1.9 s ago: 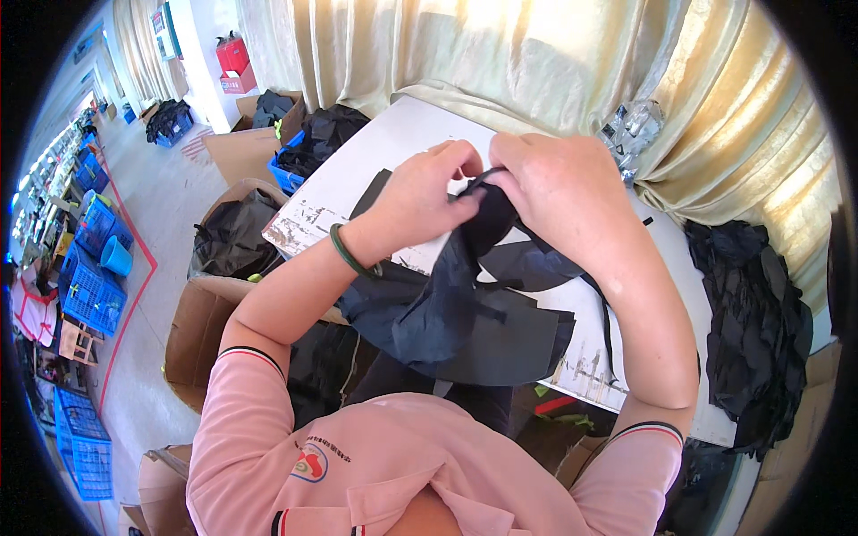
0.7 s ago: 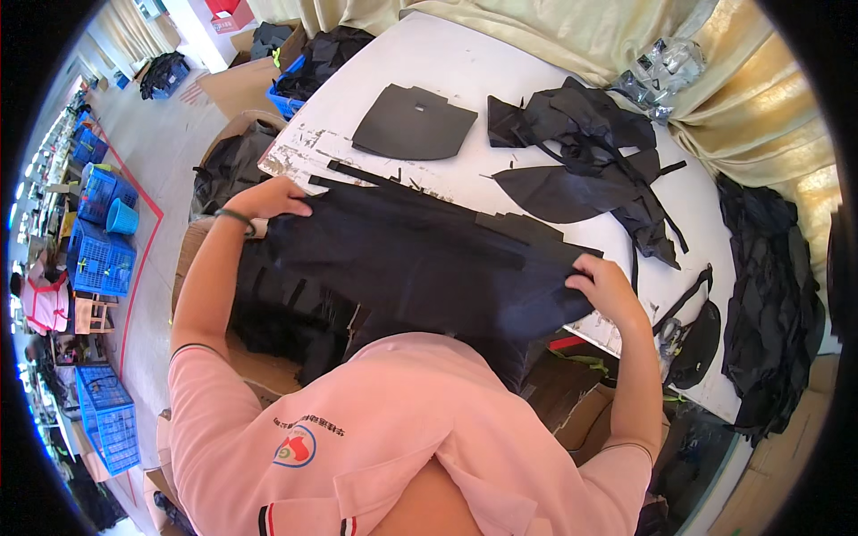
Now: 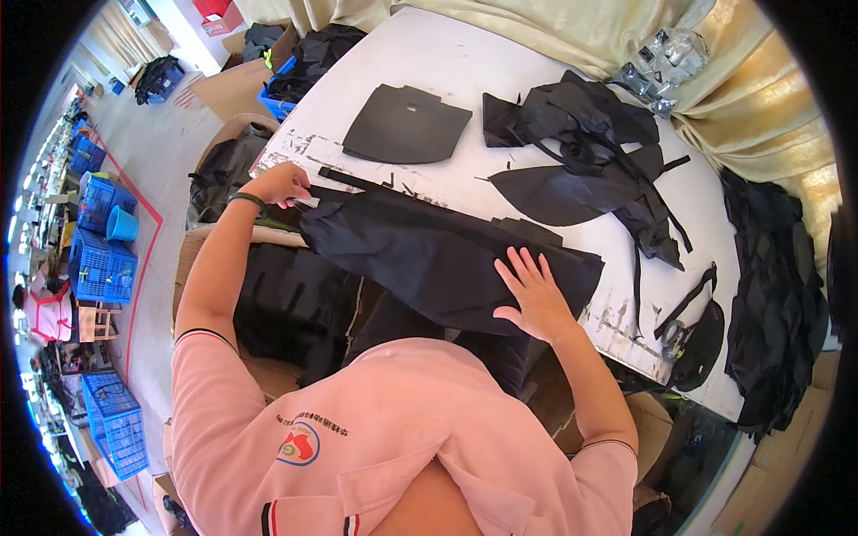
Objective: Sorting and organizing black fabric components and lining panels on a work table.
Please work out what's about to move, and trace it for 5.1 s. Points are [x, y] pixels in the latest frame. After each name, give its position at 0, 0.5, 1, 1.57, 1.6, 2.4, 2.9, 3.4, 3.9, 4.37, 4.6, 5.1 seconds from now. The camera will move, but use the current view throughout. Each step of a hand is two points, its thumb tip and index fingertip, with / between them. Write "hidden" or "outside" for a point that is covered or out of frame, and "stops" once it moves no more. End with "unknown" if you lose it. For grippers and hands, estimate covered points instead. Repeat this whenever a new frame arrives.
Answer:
black fabric piece with strap: [436, 261] [431, 265] [426, 259] [420, 260] [420, 260] [413, 257] [436, 267] [376, 275] [553, 320] [394, 248] [415, 261] [434, 282]
dark lining panel with slot: [406, 126] [406, 126] [408, 125] [407, 126] [407, 126] [402, 126] [437, 105] [474, 226] [481, 250] [513, 278] [514, 285] [515, 287]
left hand: [307, 196]/[305, 193] [450, 146]/[443, 126] [400, 162]/[394, 140] [395, 161]/[395, 143] [395, 161]/[396, 143] [391, 165]/[396, 141] [372, 136]/[380, 116] [420, 209]/[439, 167] [445, 193]/[457, 183] [228, 145]/[233, 138] [333, 169]/[327, 150] [507, 263]/[525, 250]
right hand: [497, 314]/[500, 264] [461, 203]/[459, 179] [481, 213]/[475, 215] [469, 222]/[463, 225] [468, 223]/[462, 226] [460, 227]/[454, 229] [493, 175]/[490, 176] [486, 182]/[482, 172] [497, 230]/[469, 211] [542, 260]/[535, 235] [538, 260]/[535, 228] [542, 270]/[548, 229]

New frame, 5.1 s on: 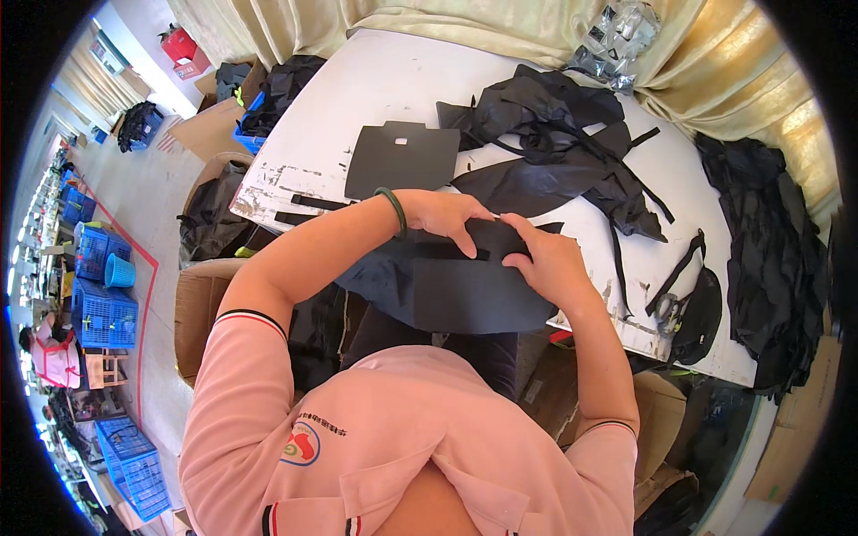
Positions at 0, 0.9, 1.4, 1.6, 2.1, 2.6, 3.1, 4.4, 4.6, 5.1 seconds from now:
black fabric piece with strap: [382, 281] [351, 264] [351, 264] [351, 264] [351, 264] hidden hidden hidden hidden hidden
dark lining panel with slot: [480, 281] [501, 285] [495, 285] [486, 287] [486, 287] hidden hidden hidden hidden hidden
black fabric piece with strap: [523, 186] [523, 186] [548, 176] [523, 144] [581, 118] [423, 279] [422, 276] [395, 271] [404, 266] [395, 272]
left hand: [475, 260]/[494, 246] [462, 321]/[492, 277] [467, 312]/[491, 267] [478, 214]/[469, 163] [450, 154]/[447, 148] [285, 248]/[278, 238] [326, 230]/[322, 213] [306, 225]/[302, 213] [304, 218]/[300, 206] [278, 202]/[275, 203]
right hand: [512, 263]/[511, 221] [535, 225]/[545, 207] [498, 185]/[503, 179] [504, 125]/[509, 121] unknown

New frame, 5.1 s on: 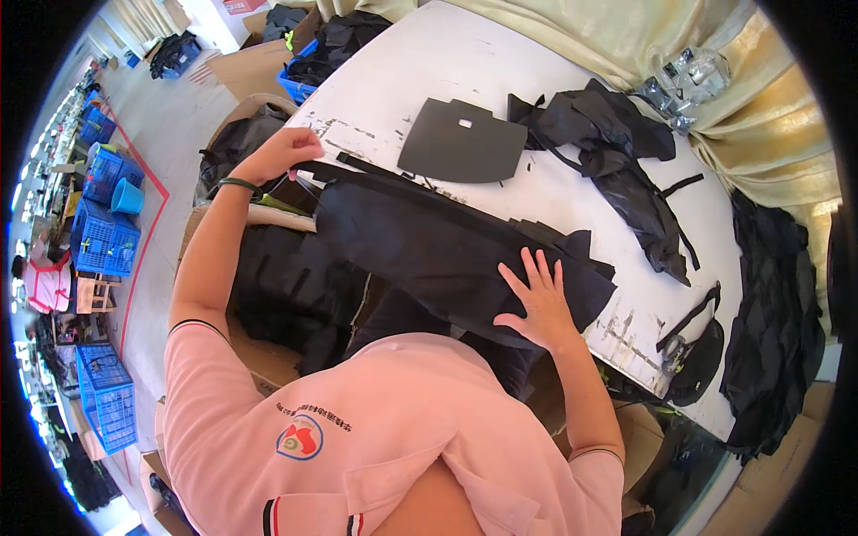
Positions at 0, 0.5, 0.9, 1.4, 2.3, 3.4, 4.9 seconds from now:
black fabric piece with strap: [442, 257] [456, 264] [458, 263] [464, 264] [349, 245] [419, 255] [378, 231]
dark lining panel with slot: [461, 142] [461, 142] [468, 138] [483, 113] [468, 294] [552, 309] [522, 291]
stack of black fabric pieces and panels: [556, 241] [556, 241] [556, 241] [556, 241] hidden hidden [477, 278]
left hand: [325, 154]/[321, 155] [476, 136]/[465, 116] [469, 182]/[468, 151] [411, 151]/[432, 123] [525, 222]/[531, 204] [516, 245]/[532, 218] [434, 295]/[462, 256]
right hand: [500, 320]/[505, 268] [498, 193]/[497, 168] [521, 202]/[505, 200] [526, 177]/[521, 176] [590, 226]/[550, 198] [561, 281]/[563, 244] [575, 282]/[599, 259]

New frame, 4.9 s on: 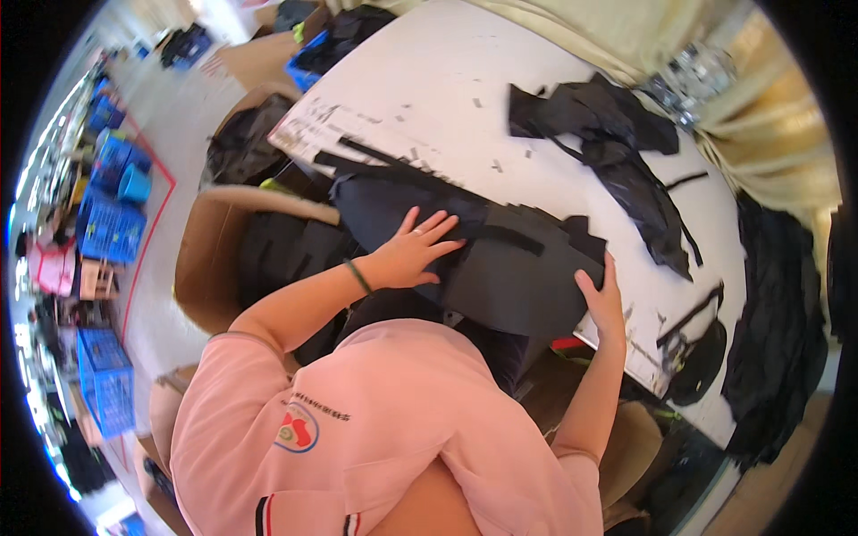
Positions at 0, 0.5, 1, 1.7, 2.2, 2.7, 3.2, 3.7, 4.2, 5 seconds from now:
black fabric piece with strap: [382, 214] [408, 242] [408, 256] [268, 313] hidden hidden hidden hidden hidden hidden
dark lining panel with slot: [520, 275] [499, 282] [429, 258] [272, 247] [289, 236] stops
stack of black fabric pieces and panels: [476, 261] [494, 257] [497, 229] [299, 268] [288, 263] stops
bunch of black fabric scraps: [610, 141] [610, 141] [610, 141] [610, 141] [610, 141] [588, 115] [521, 99] [483, 106] [466, 163] [259, 283]
left hand: [435, 282]/[464, 243] [449, 255]/[466, 197] [394, 258]/[401, 237] [279, 310]/[279, 300] [292, 279]/[283, 268] [295, 313]/[284, 299] [322, 335]/[315, 324] [397, 158]/[364, 119] [420, 188]/[412, 153] [248, 352]/[220, 335]
right hand: [577, 276]/[604, 254] [600, 273]/[607, 252] [561, 232]/[568, 191] [279, 219]/[280, 182] [627, 169]/[659, 180] [593, 115]/[633, 118] [537, 136]/[540, 121] [496, 125]/[496, 105] [417, 194]/[410, 171] [247, 321]/[230, 308]

